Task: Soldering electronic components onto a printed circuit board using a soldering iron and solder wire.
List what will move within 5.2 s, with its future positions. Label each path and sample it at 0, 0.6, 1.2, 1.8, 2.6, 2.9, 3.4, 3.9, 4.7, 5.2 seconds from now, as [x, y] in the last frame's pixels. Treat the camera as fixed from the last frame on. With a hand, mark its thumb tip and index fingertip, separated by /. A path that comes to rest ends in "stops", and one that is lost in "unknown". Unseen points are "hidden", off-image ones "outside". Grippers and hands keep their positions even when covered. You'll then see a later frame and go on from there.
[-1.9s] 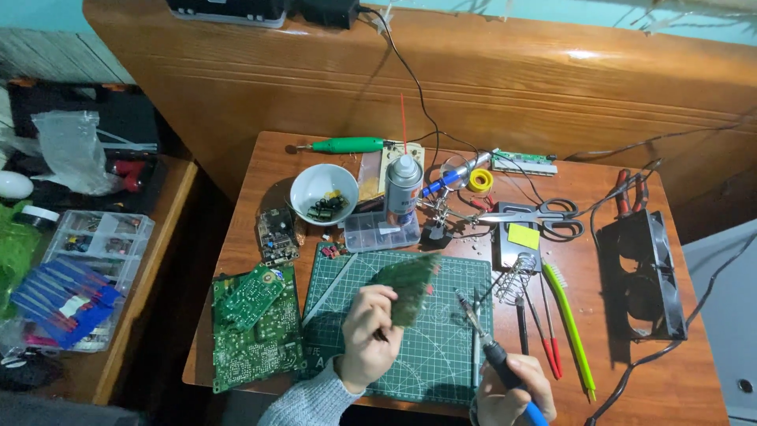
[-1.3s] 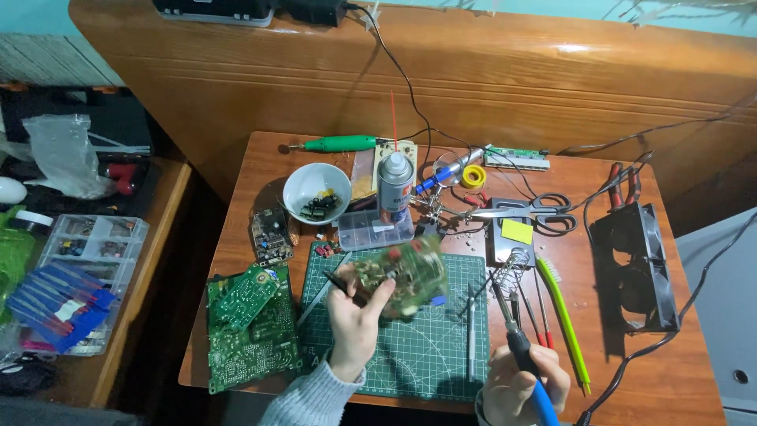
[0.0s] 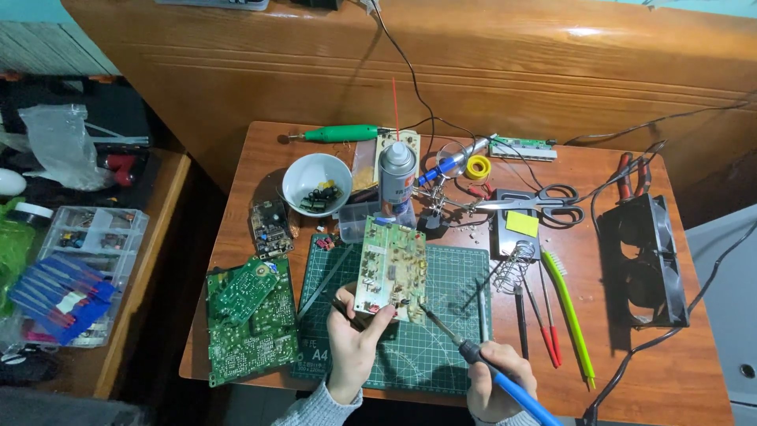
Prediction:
left hand: [390, 308]/[357, 315] [396, 316]/[363, 325] [400, 317]/[367, 330] stops
right hand: [482, 361]/[488, 350] [484, 352]/[489, 363] [474, 339]/[480, 351] [479, 339]/[481, 349] [481, 337]/[481, 348] [479, 337]/[480, 350] [477, 338]/[478, 348] [478, 352]/[482, 362] [468, 351]/[472, 356] [473, 336]/[470, 347]

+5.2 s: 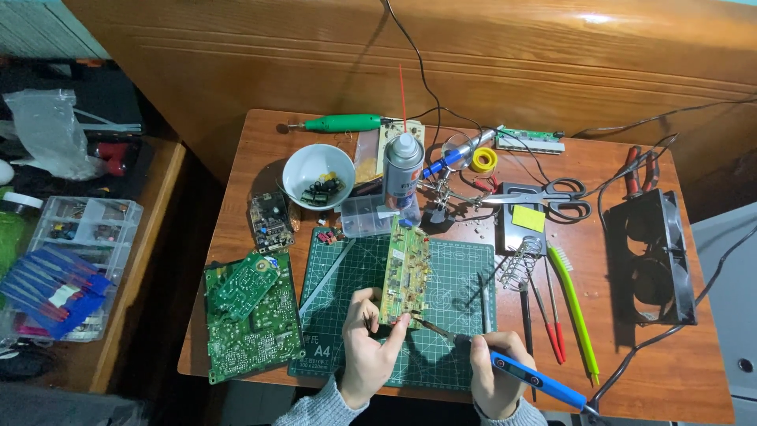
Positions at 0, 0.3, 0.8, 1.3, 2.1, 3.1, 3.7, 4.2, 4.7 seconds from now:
blue soldering iron with black grip: [490, 356] [490, 356] [490, 358] [486, 370] [479, 376] stops
right hand: [480, 334]/[476, 345] [479, 334]/[477, 345] [479, 337]/[476, 345] [477, 355]/[476, 354] [464, 361]/[464, 361] stops

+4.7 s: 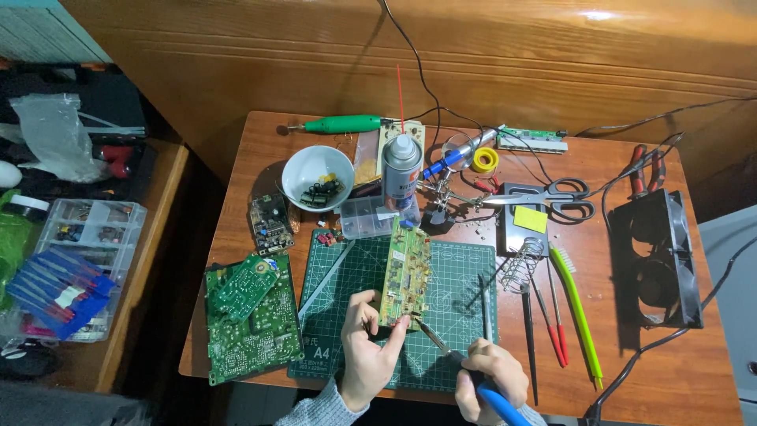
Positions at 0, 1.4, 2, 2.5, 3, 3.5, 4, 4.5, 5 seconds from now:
light green and tan circuit board: [405, 276] [405, 275] [390, 271] [398, 276] stops
small black tweezers: hidden hidden [355, 330] [379, 334] [378, 330] [383, 334] stops
left hand: [402, 318]/[375, 332] [401, 317]/[374, 331] [388, 320]/[366, 333] [400, 338]/[377, 333] [393, 326]/[378, 327] [399, 327]/[381, 330] stops
right hand: [460, 369]/[461, 366] [461, 366]/[461, 364] [483, 364]/[479, 362] [480, 360]/[479, 358] [471, 357]/[470, 359] [455, 356]/[456, 358] [452, 360]/[454, 364] stops

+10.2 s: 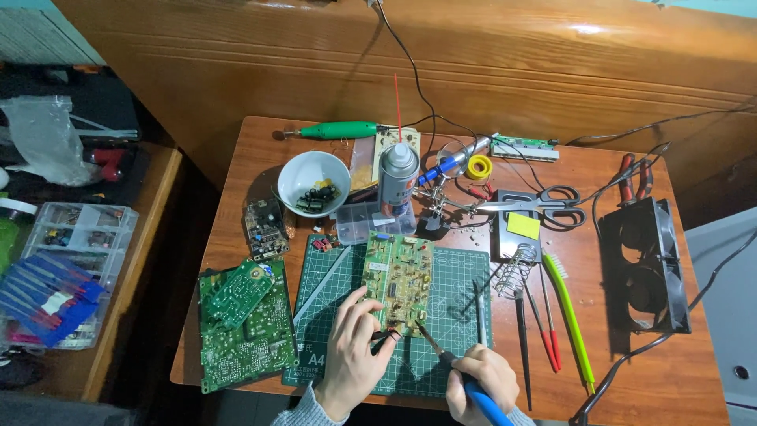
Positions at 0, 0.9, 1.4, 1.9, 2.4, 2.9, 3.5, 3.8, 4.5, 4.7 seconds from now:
blue soldering iron with black grip: [466, 380] [462, 380] [463, 381] [464, 381] [464, 382] [466, 382] [468, 381] [468, 380] [490, 379] [493, 358]
right hand: [452, 366]/[450, 364] [447, 365]/[446, 368] [448, 365]/[448, 368] [450, 366]/[448, 368] [450, 365]/[449, 368] [454, 363]/[452, 368] [456, 362]/[455, 366] [456, 363]/[454, 368] [476, 359]/[474, 362] [477, 335]/[479, 341]

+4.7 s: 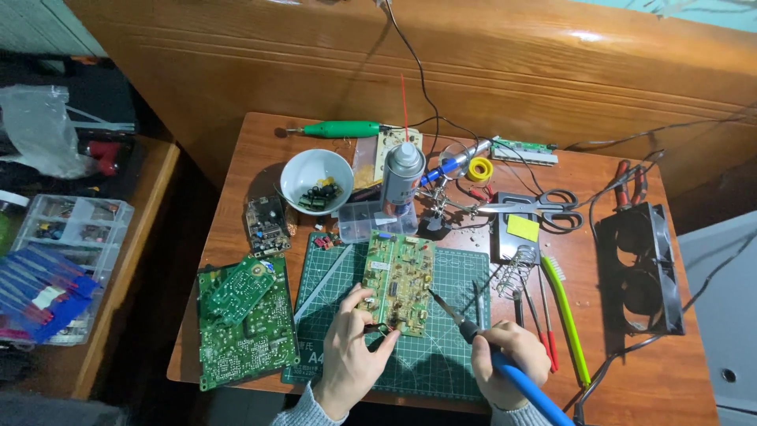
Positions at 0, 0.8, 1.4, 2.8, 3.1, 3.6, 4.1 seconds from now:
blue soldering iron with black grip: [494, 356] [489, 359] [481, 359] stops
right hand: [479, 334]/[481, 340] [473, 338]/[473, 349] [465, 338]/[461, 344] stops

